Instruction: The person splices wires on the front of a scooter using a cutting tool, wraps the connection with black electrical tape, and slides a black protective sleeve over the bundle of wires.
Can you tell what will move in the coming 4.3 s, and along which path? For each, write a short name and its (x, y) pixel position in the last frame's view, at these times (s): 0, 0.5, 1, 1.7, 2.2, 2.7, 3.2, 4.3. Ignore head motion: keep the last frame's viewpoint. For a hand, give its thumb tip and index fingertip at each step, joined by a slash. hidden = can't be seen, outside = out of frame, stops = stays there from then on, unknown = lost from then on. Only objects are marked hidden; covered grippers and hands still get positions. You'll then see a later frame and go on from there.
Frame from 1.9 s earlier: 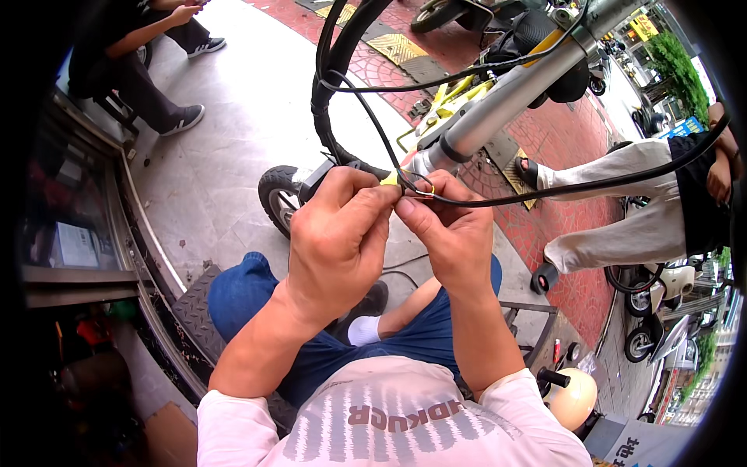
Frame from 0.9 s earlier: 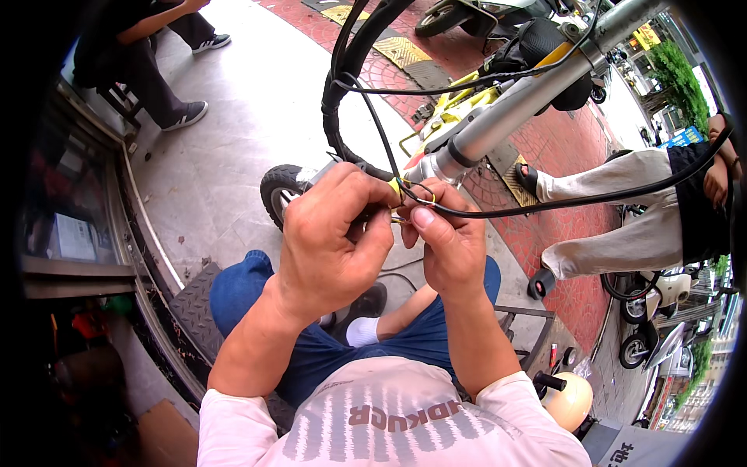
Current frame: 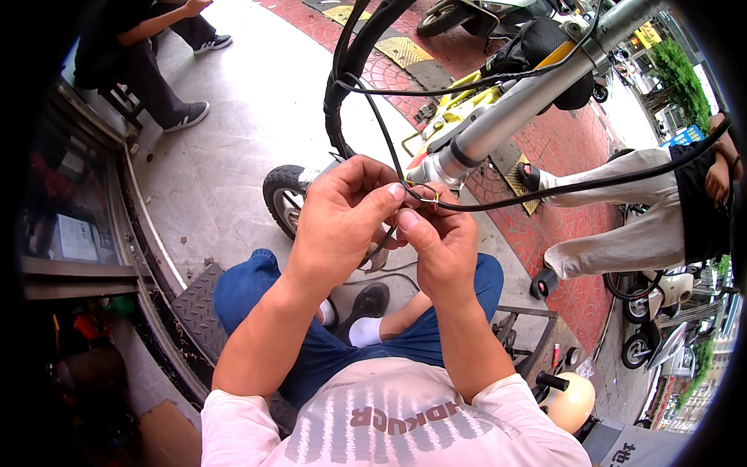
black cable with spliced colored wires: (420, 197) (419, 186) (420, 215) (451, 210) (431, 208) stops
left hand: (395, 184)/(400, 191) (382, 166)/(388, 170) (386, 203)/(396, 207) (421, 291)/(411, 286) (400, 180)/(415, 178) (399, 171)/(409, 176) (427, 209)/(434, 195) (429, 215)/(429, 193)
right hand: (407, 217)/(406, 198) (384, 261)/(388, 253) (454, 241)/(466, 213) (465, 214)/(463, 208) (453, 224)/(445, 209) (428, 245)/(432, 234) (438, 245)/(429, 228) (430, 248)/(425, 213)

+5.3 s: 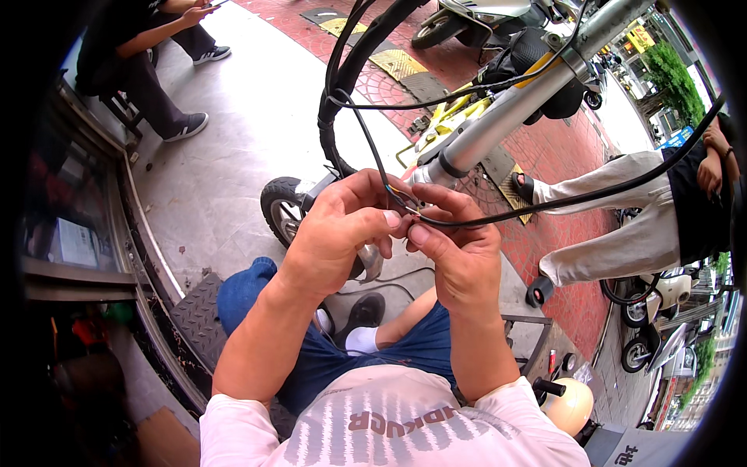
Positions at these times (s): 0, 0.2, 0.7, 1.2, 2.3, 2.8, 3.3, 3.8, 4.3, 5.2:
black cable with spliced colored wires: (412, 211) (415, 212) (415, 210) (407, 217) (405, 217) (404, 225) (420, 210) (409, 165) (394, 184) (402, 191)
left hand: (398, 218)/(404, 202) (397, 243)/(395, 229) (398, 230)/(409, 226) (380, 236)/(380, 239) (387, 230)/(389, 233) (386, 228)/(385, 235) (371, 194)/(377, 166) (386, 176)/(385, 158) (378, 190)/(384, 181) (374, 193)/(385, 189)
right hand: (417, 232)/(420, 190) (416, 232)/(422, 196) (416, 233)/(431, 194) (404, 234)/(420, 191) (407, 235)/(414, 219) (405, 246)/(410, 228) (423, 229)/(433, 215) (449, 174)/(442, 162) (398, 188)/(409, 182) (401, 198)/(414, 189)

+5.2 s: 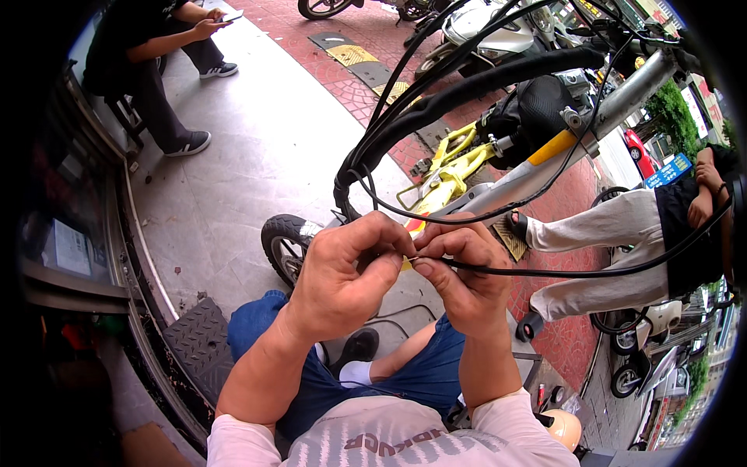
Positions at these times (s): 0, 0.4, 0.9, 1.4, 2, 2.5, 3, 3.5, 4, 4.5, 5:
black cable with spliced colored wires: (416, 257) (415, 258) (415, 259) (415, 252) (416, 255) (420, 247) (428, 245) (416, 260) (419, 267) (419, 268) (409, 270)
left hand: (389, 257)/(400, 254) (388, 259)/(399, 253) (403, 267)/(405, 260) (399, 263)/(400, 259) (402, 257)/(402, 256) (408, 246)/(406, 244) (411, 255)/(415, 243) (406, 263)/(401, 256) (411, 274)/(415, 268) (411, 276)/(412, 273) (395, 282)/(398, 276)
right hand: (414, 263)/(427, 256) (416, 263)/(428, 255) (416, 263)/(428, 256) (415, 263)/(425, 251) (428, 263)/(424, 261) (435, 257)/(429, 251) (440, 254)/(442, 247) (430, 278)/(424, 272) (432, 280)/(424, 272) (434, 279)/(426, 273) (441, 282)/(424, 267)

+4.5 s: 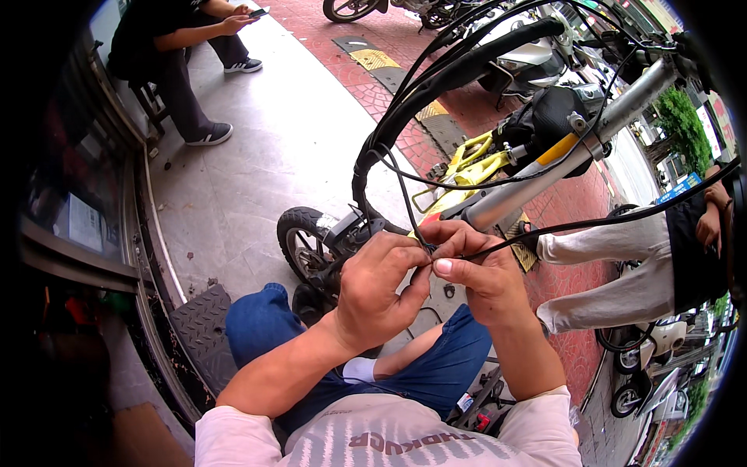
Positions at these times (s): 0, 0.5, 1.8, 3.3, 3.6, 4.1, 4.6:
black cable with spliced colored wires: (431, 257) (421, 258) (407, 272) (404, 259) (420, 262) (434, 269) (426, 272)
left hand: (422, 265)/(424, 260) (407, 270)/(410, 263) (396, 268)/(397, 270) (383, 243)/(384, 232) (391, 252)/(394, 236) (415, 237)/(444, 243) (422, 269)/(440, 259)
right hand: (445, 268)/(437, 263) (451, 270)/(435, 255) (419, 271)/(415, 260) (412, 254)/(406, 238) (430, 249)/(425, 236) (443, 246)/(447, 237) (439, 256)/(444, 247)

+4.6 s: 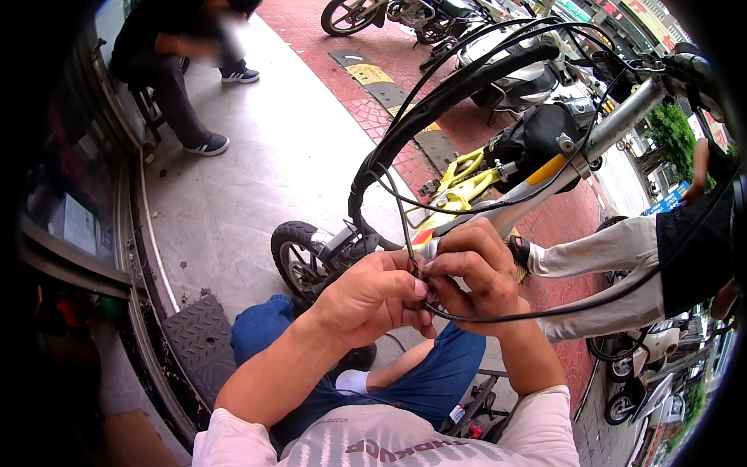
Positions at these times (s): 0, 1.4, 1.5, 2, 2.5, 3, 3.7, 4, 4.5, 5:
black cable with spliced colored wires: (421, 286) (415, 281) (415, 282) (419, 284) (419, 286) (416, 285) (417, 284) (413, 285) (403, 283) (410, 282)
left hand: (418, 283)/(435, 274) (409, 277)/(422, 278) (410, 278)/(424, 279) (417, 280)/(426, 275) (416, 280)/(414, 277) (415, 280)/(414, 276) (415, 281)/(415, 278) (412, 282)/(411, 281) (403, 276)/(401, 274) (409, 275)/(410, 272)
right hand: (434, 271)/(439, 262) (426, 283)/(431, 274) (426, 283)/(431, 275) (428, 294)/(432, 275) (438, 288)/(440, 275) (437, 288)/(438, 275) (437, 290)/(434, 277) (436, 290)/(436, 279) (453, 282)/(465, 266) (423, 289)/(423, 272)

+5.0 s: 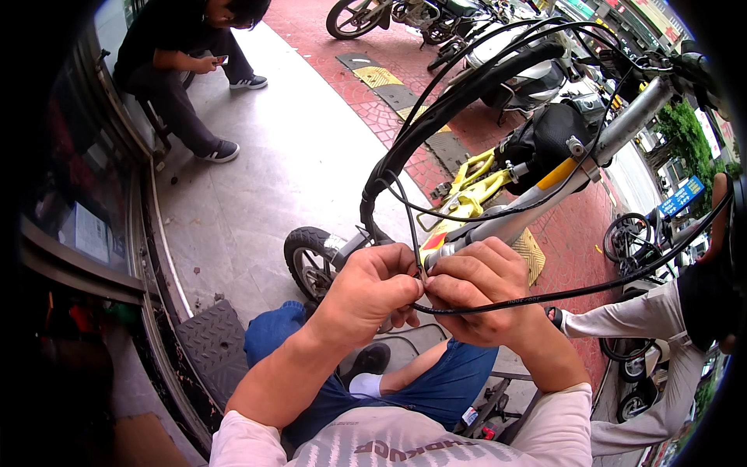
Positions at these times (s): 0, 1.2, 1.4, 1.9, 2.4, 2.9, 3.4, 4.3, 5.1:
black cable with spliced colored wires: (421, 291) (422, 294) (428, 295) (418, 295) (419, 298) (416, 302) (419, 305) (415, 302) (403, 276)
left hand: (420, 283)/(422, 280) (422, 290)/(419, 285) (425, 291)/(421, 287) (410, 287)/(410, 282) (415, 296)/(417, 289) (412, 297)/(417, 288) (417, 299)/(413, 291) (413, 297)/(414, 291) (396, 282)/(391, 271)
right hand: (435, 297)/(434, 281) (436, 300)/(442, 283) (434, 292)/(436, 293) (432, 309)/(444, 287) (431, 297)/(435, 290) (433, 304)/(444, 286) (427, 296)/(425, 300) (424, 290)/(420, 296) (415, 283)/(410, 289)

